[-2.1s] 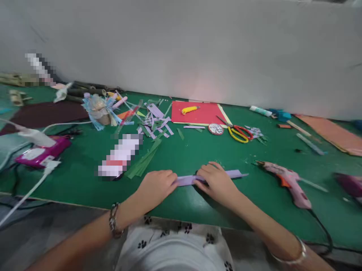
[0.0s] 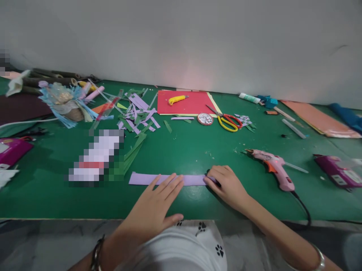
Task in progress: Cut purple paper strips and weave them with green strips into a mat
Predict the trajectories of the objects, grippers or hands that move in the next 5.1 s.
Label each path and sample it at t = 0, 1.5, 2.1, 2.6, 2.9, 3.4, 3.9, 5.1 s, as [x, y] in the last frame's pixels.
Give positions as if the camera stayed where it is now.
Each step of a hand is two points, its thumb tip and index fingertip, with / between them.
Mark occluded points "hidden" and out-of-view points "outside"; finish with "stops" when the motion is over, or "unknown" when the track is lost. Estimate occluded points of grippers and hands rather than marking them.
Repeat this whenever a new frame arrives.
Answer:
long purple paper strip: [178, 180] [178, 179] [179, 179] [179, 179] [181, 179] [183, 178] [184, 178] [185, 173]
left hand: [183, 217]/[185, 185] [183, 219]/[183, 184] [149, 222]/[155, 184] [144, 224]/[149, 183] [174, 227]/[178, 185] [175, 229]/[176, 185] [160, 221]/[166, 184] [189, 166]/[185, 174]
right hand: [203, 177]/[207, 183] [208, 171]/[214, 178] [207, 171]/[213, 178] [208, 171]/[213, 177] [209, 171]/[206, 168] [199, 209]/[196, 178] [231, 198]/[227, 175] [212, 168]/[208, 173]

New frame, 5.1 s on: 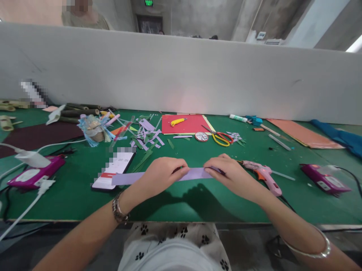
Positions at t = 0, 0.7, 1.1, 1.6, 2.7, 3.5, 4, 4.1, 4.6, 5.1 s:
long purple paper strip: [186, 175] [182, 176] [149, 181] [182, 188] [189, 200] [170, 195] [199, 193] [205, 192] [185, 191] [181, 185]
left hand: [188, 169]/[185, 177] [185, 174]/[176, 184] [188, 182]/[183, 184] [175, 181]/[172, 187] [190, 191]/[180, 202] [168, 191]/[161, 200] [129, 157]/[136, 152] [116, 154]/[121, 150] [183, 185]/[184, 181] [181, 179]/[173, 185]
right hand: [204, 169]/[203, 175] [197, 179]/[188, 174] [192, 177]/[196, 184] [194, 184]/[202, 194] [198, 189]/[198, 198] [235, 171]/[234, 182] [205, 191]/[204, 198] [212, 190]/[210, 197] [191, 188]/[194, 193] [185, 181]/[193, 191]

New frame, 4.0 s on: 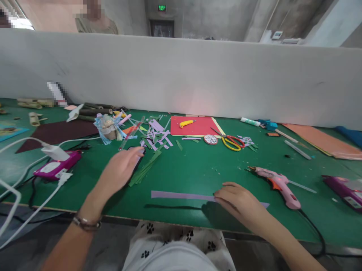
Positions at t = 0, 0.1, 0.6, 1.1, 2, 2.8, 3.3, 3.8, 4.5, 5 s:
long purple paper strip: [208, 198] [215, 198] [194, 195] [191, 188] [201, 193] [194, 189] [195, 191] [195, 194] [224, 178] [201, 192]
left hand: [140, 156]/[146, 151] [128, 152]/[132, 149] [193, 188]/[194, 184] [191, 182]/[182, 188] [201, 194]/[190, 198] [188, 188]/[179, 195] [193, 188]/[184, 194] [194, 186]/[188, 192] [160, 178]/[161, 185] [196, 192]/[186, 198]
right hand: [215, 196]/[213, 204] [223, 196]/[220, 203] [200, 192]/[203, 197] [194, 185]/[203, 195] [206, 189]/[212, 199] [242, 168]/[241, 178] [209, 189]/[205, 190] [196, 188]/[206, 202] [240, 184]/[247, 197] [210, 185]/[209, 192]

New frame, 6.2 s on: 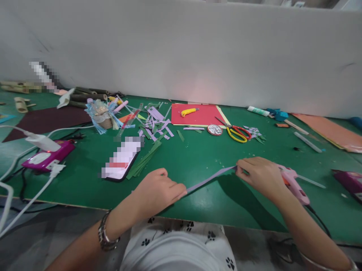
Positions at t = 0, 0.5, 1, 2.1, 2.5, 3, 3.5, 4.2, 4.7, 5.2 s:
long purple paper strip: [204, 182] [188, 178] [193, 184] [159, 184] [161, 183] [212, 182] [210, 181] [201, 195] [183, 186] [194, 191]
left hand: [185, 188]/[176, 194] [183, 189]/[185, 167] [201, 177]/[192, 192] [204, 184]/[198, 189] [203, 186]/[195, 192] [156, 170]/[154, 179] [172, 175]/[174, 160] [201, 191]/[191, 199] [180, 183]/[176, 187] [194, 188]/[185, 192]
right hand: [241, 164]/[243, 175] [226, 171]/[229, 180] [218, 174]/[221, 185] [213, 183]/[213, 190] [210, 187]/[223, 206] [260, 180]/[275, 200] [249, 189]/[249, 198] [208, 189]/[209, 198] [243, 176]/[243, 188] [200, 189]/[206, 195]

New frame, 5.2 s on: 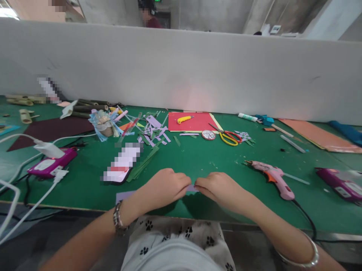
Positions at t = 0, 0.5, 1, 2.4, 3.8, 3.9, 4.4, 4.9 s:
long purple paper strip: [189, 189] [194, 177] [197, 163] [210, 185] [198, 196] [189, 200] [183, 204] [186, 200]
left hand: [189, 186]/[182, 191] [151, 166]/[149, 175] [183, 172]/[186, 160] [155, 151]/[159, 147] [188, 140]/[190, 152] [191, 137]/[190, 147] [192, 143]/[188, 155] [191, 143]/[189, 154]
right hand: [195, 187]/[201, 193] [231, 178]/[246, 193] [214, 174]/[220, 188] [198, 170]/[204, 180] [190, 142]/[194, 152] [191, 140]/[195, 150] [186, 146]/[191, 157] [189, 145]/[193, 156]

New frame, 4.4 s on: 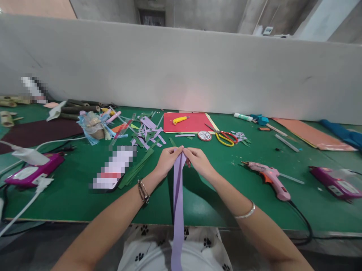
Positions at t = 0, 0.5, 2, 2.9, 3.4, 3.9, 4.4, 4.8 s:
long purple paper strip: [179, 211] [181, 206] [178, 187] [181, 172] [179, 169] [180, 165] [177, 164] [181, 160]
left hand: [187, 146]/[183, 158] [186, 145]/[184, 157] [188, 150]/[186, 160] [183, 149]/[181, 158] [184, 151]/[182, 160] [189, 151]/[185, 159] [179, 144]/[176, 156] [187, 150]/[181, 163]

